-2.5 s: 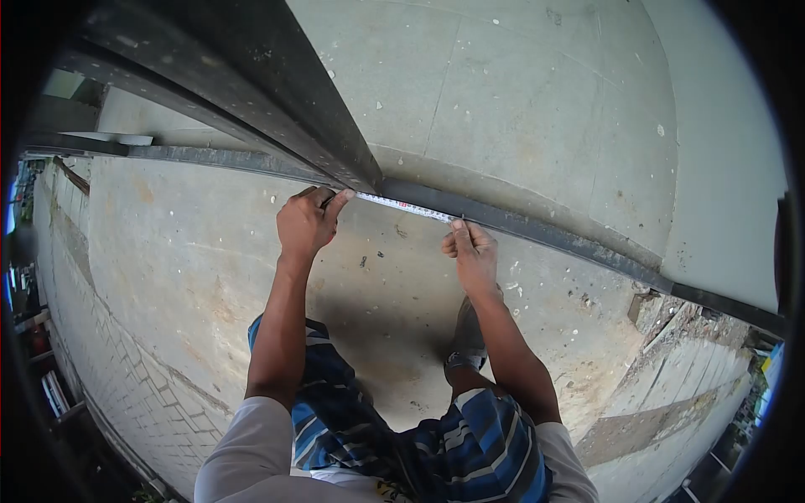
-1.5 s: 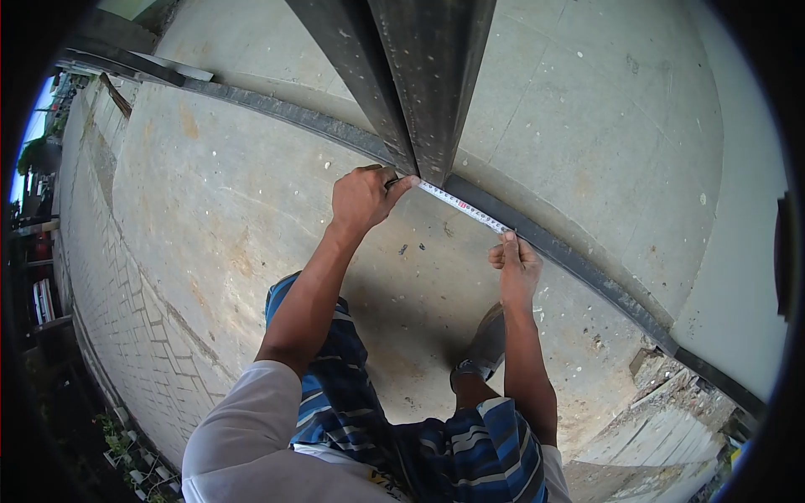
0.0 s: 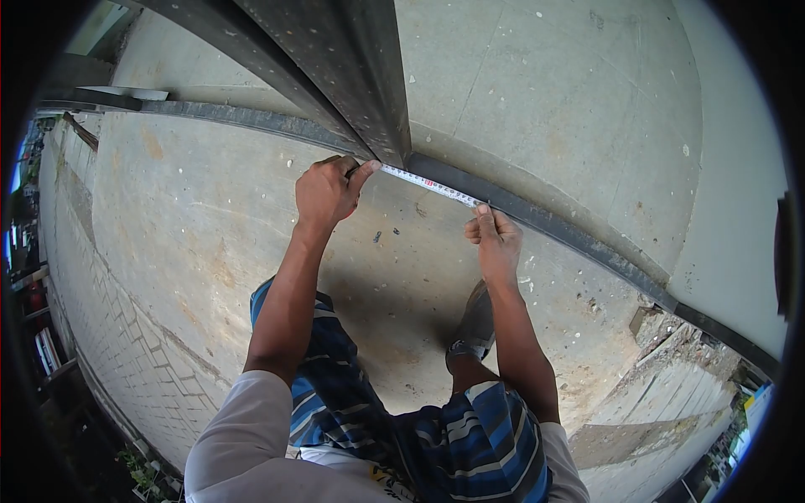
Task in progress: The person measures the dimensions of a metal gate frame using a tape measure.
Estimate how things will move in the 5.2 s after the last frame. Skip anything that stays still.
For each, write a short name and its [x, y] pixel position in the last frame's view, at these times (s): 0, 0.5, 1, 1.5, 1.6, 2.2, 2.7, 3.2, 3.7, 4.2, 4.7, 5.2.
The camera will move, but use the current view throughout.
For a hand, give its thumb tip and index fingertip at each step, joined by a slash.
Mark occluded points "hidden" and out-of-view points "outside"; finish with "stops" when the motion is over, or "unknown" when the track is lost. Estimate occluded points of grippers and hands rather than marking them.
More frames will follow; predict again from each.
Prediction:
red tape measure with white blade: [413, 179] [413, 178] [421, 191] [478, 250] [478, 251] [472, 244] [480, 248] [492, 262] stops
left hand: [378, 165]/[352, 177] [377, 166]/[351, 181] [382, 180]/[359, 192] [444, 250]/[428, 254] [440, 250]/[426, 256] [442, 242]/[431, 252] [453, 243]/[437, 252] [468, 262]/[449, 276] [470, 260]/[453, 273] [467, 259]/[450, 270] stops
right hand: [482, 207]/[471, 217] [483, 207]/[471, 217] [493, 214]/[479, 222] [548, 253]/[534, 254] [549, 255]/[536, 255] [585, 260]/[585, 255] [584, 263]/[587, 257] [535, 254]/[530, 247] [530, 252]/[523, 246] stops

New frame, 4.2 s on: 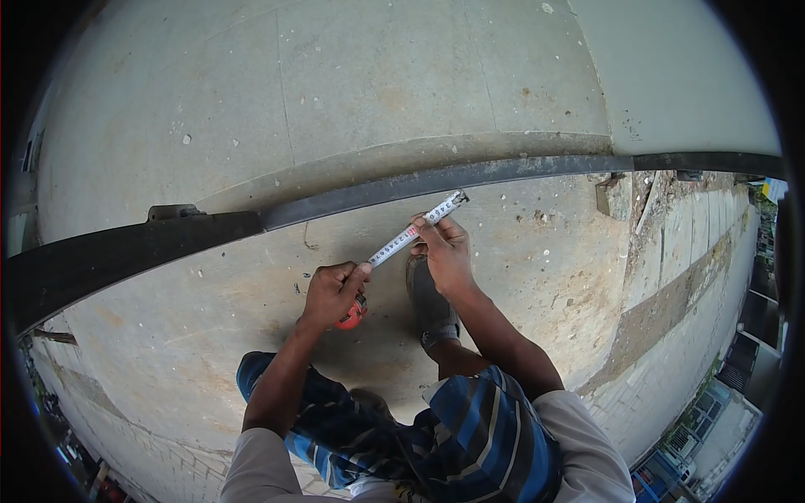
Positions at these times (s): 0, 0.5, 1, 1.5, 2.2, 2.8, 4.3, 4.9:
red tape measure with white blade: [389, 250] [387, 251] [384, 251] [385, 250] [408, 231] [414, 213] [442, 193] [448, 192]
left hand: [366, 267]/[363, 283] [365, 266]/[361, 282] [361, 267]/[359, 281] [363, 267]/[360, 282] [320, 260]/[311, 271] [335, 224]/[315, 239] [353, 215]/[328, 229] [353, 215]/[330, 230]
right hand: [420, 220]/[412, 221] [416, 222]/[411, 221] [414, 223]/[407, 222] [417, 220]/[410, 226] [527, 191]/[515, 199] [548, 193]/[536, 200] [547, 175]/[533, 187] [546, 176]/[533, 187]

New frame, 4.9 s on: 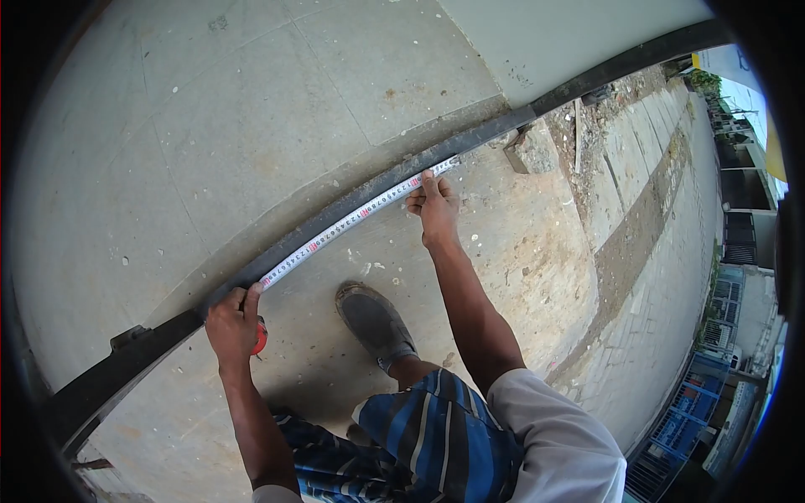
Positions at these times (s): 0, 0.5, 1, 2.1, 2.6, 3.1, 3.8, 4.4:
red tape measure with white blade: [331, 233] [331, 233] [344, 235] [312, 325] [307, 353] stops
left hand: [258, 287]/[248, 305] [258, 286]/[248, 304] [271, 288]/[262, 306] [299, 343]/[299, 350] [294, 368]/[293, 375] stops
right hand: [429, 170]/[420, 186] [428, 171]/[418, 187] [443, 169]/[434, 183] [347, 226]/[362, 230] [304, 305]/[269, 260] stops

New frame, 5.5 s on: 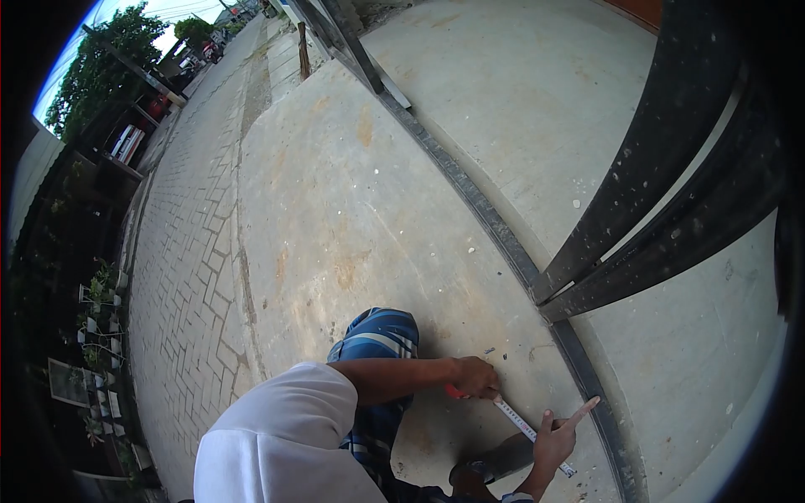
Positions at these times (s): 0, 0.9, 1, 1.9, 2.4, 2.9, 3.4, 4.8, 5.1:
red tape measure with white blade: [508, 411] [507, 411] [507, 412] [508, 413] [510, 415] [509, 415] [510, 414] [509, 417] [517, 426]
right hand: [550, 418]/[599, 400] [549, 418]/[599, 401] [549, 417]/[600, 401] [548, 416]/[599, 402] [547, 415]/[599, 403] [547, 415]/[598, 403] [548, 416]/[598, 404] [577, 428]/[617, 433] [605, 472]/[622, 496]

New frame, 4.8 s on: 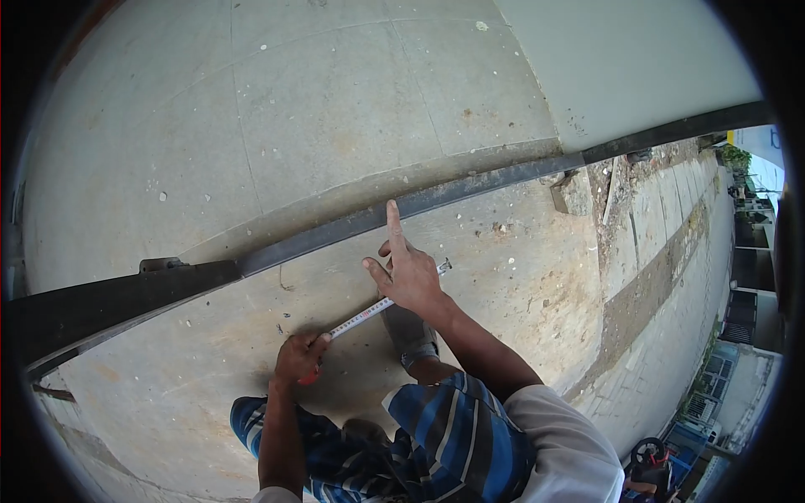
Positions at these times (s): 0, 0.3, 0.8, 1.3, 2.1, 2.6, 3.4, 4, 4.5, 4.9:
red tape measure with white blade: [355, 321] [369, 311] [349, 325] [362, 315] [362, 314] [368, 309] [367, 308] [352, 317] [355, 314] [361, 311]
right hand: [370, 262]/[399, 205] [457, 218]/[508, 193] [423, 249]/[457, 201] [436, 234]/[469, 188] [430, 240]/[460, 197] [467, 222]/[509, 185] [462, 230]/[503, 190] [360, 279]/[367, 219] [412, 253]/[440, 200] [441, 235]/[480, 189]

